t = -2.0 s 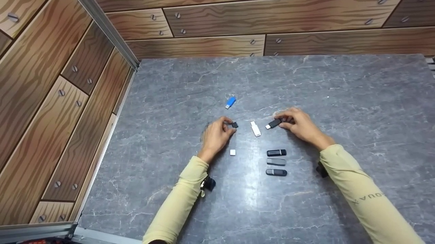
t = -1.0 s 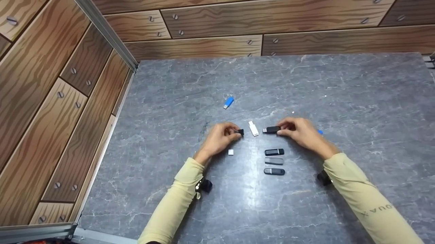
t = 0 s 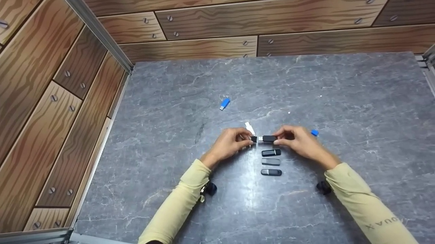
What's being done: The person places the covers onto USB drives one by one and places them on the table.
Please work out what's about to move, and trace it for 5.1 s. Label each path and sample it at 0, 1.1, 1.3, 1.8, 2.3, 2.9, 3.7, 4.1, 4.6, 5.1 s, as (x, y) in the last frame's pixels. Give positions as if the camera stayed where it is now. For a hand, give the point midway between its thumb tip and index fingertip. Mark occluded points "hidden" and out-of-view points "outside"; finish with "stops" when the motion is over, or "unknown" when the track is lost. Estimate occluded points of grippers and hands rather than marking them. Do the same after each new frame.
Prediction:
black USB cap: (254, 139) (260, 141) (260, 140) (262, 139) (264, 139) (265, 139) (264, 141) stops
left hand: (258, 143) (264, 145) (264, 145) (266, 144) stops

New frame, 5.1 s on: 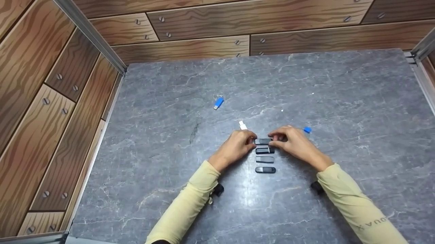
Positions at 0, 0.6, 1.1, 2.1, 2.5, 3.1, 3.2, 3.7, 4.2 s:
white USB cap: hidden hidden (222, 153) (219, 151) (219, 152) (219, 152) (219, 152) (222, 150) (220, 140)
left hand: (261, 144) (244, 143) (233, 148) (228, 154) (222, 150) (227, 155) (227, 155) (229, 154) (227, 143)
right hand: (274, 142) (268, 132) (259, 135) (253, 135) stops

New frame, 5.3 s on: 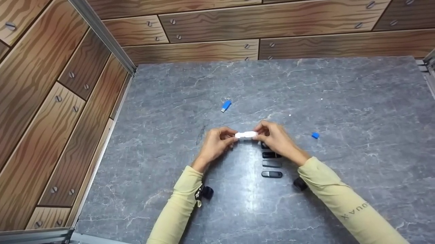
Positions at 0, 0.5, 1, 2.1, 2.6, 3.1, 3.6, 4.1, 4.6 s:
white USB drive: (249, 134) (249, 135) (248, 137) (260, 134) (269, 135) stops
white USB cap: (238, 135) (239, 136) (240, 137) (251, 134) (261, 135) (264, 136) stops
left hand: (243, 140) (244, 141) (246, 142) (258, 138) (267, 139) (269, 139) (269, 140) (269, 140) (257, 131)
right hand: (259, 138) (258, 140) (257, 142) (269, 138) (278, 139) (280, 139) (280, 140) (280, 139) (283, 136)

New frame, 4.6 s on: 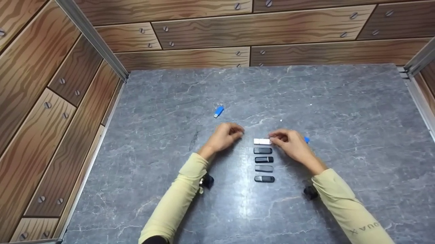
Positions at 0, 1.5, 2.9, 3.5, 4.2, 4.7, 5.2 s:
blue USB drive: (218, 111) (222, 112) (227, 117) (232, 124) (238, 131) (245, 136) (252, 141)
blue USB cap: (307, 140) (307, 140) (304, 140) (305, 137) (294, 139) (287, 140) (279, 142)
left hand: (249, 136) (224, 115) (230, 121) (234, 128) (240, 134) (246, 139) (253, 145)
right hand: (275, 140) (313, 140) (308, 144) (309, 140) (300, 142) (292, 144) (285, 146)

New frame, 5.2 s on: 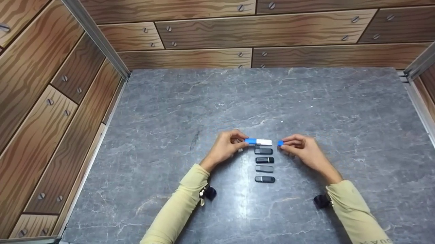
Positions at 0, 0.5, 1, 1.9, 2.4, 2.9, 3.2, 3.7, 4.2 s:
blue USB drive: (253, 141) (259, 144) (262, 144) (262, 142) (262, 141) (261, 141) (262, 141) (264, 135) (263, 135)
blue USB cap: (280, 143) (275, 144) (273, 145) (269, 140) (270, 140) (269, 140) (270, 140) (272, 135) (270, 135)
left hand: (254, 145) (260, 147) (262, 148) (263, 146) (264, 147) (263, 147) (264, 146) (266, 139) (264, 137)
right hand: (286, 147) (280, 147) (278, 149) (274, 144) (274, 145) (273, 144) (274, 144) (276, 138) (275, 137)

